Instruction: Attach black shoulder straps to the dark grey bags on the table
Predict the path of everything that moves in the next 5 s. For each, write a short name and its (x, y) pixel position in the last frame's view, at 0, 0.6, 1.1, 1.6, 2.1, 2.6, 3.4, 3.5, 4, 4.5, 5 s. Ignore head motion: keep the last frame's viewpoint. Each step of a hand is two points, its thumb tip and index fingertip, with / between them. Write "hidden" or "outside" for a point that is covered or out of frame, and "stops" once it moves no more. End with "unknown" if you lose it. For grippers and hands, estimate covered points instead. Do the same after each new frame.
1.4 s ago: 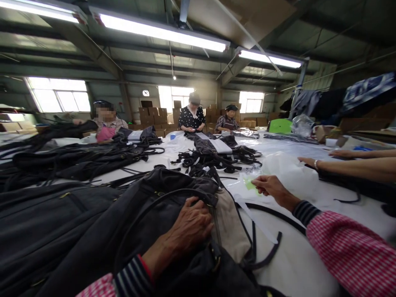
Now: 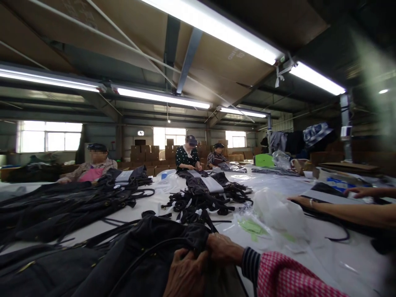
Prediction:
dark grey bag with beige lining: (155, 260) outside (163, 273) outside (158, 296) outside (163, 275) (159, 278) (164, 279) (167, 276) (175, 263)
white paper strip: (245, 253) (245, 253) (245, 253) (245, 253) (245, 253) (245, 253) (245, 253) (245, 253) (245, 253) (245, 244) (262, 211)
left hand: (201, 271)/(209, 259) (207, 288)/(218, 293) (202, 277)/(207, 285) (202, 274)/(207, 283) (203, 275)/(209, 279) (211, 279)/(213, 279) (212, 261)/(216, 254) (206, 266)/(206, 263) (208, 253)/(209, 259) (211, 251)/(210, 257) (211, 249)/(209, 257)
right hand: (210, 257)/(206, 252) outside (222, 272)/(214, 263) (214, 278)/(209, 268) (226, 278)/(212, 277) outside (214, 256)/(216, 258) (215, 258)/(216, 257) (220, 252)/(216, 253) (259, 262)/(249, 252) (264, 220)/(263, 220)

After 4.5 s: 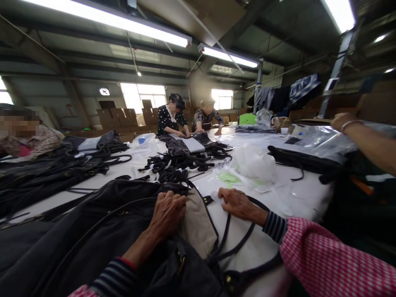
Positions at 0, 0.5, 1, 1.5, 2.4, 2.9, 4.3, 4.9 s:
dark grey bag with beige lining: (136, 235) (144, 223) (149, 218) (146, 222) (142, 227) (142, 228) (142, 230) (137, 227)
white paper strip: (216, 196) (237, 166) hidden hidden hidden hidden hidden hidden
right hand: (228, 206)/(221, 200) (237, 173)/(237, 173) (273, 181)/(273, 185) (279, 197)/(275, 205) (244, 179)/(245, 177) (239, 176)/(240, 177) (275, 230)/(281, 242) (202, 161)/(202, 161)

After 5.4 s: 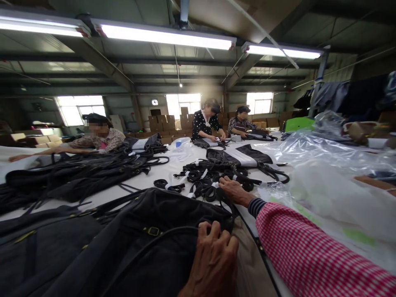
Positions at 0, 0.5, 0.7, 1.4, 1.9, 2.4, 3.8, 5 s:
dark grey bag with beige lining: (170, 252) (170, 255) (171, 256) (171, 257) (177, 268) (176, 266) stops
bundled black shoulder strap with white band: (213, 190) (213, 190) (213, 191) (235, 198) outside hidden outside outside
left hand: (232, 254)/(233, 256) (232, 251)/(234, 253) (233, 253)/(233, 255) (232, 251)/(234, 253) (232, 246)/(233, 249) (233, 246)/(232, 251) (233, 243)/(232, 250) (234, 247)/(233, 250)
right hand: (225, 188)/(222, 189) (230, 183)/(229, 185) (221, 188)/(223, 192) (234, 181)/(238, 185) (374, 290)/outside unknown

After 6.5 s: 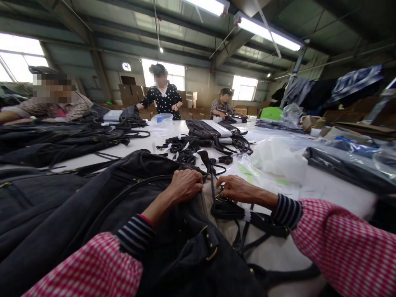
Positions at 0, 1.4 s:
dark grey bag with beige lining: (158, 208) (158, 216)
bundled black shoulder strap with white band: (247, 215) (235, 215)
right hand: (224, 194)/(218, 190) (213, 191)/(211, 192)

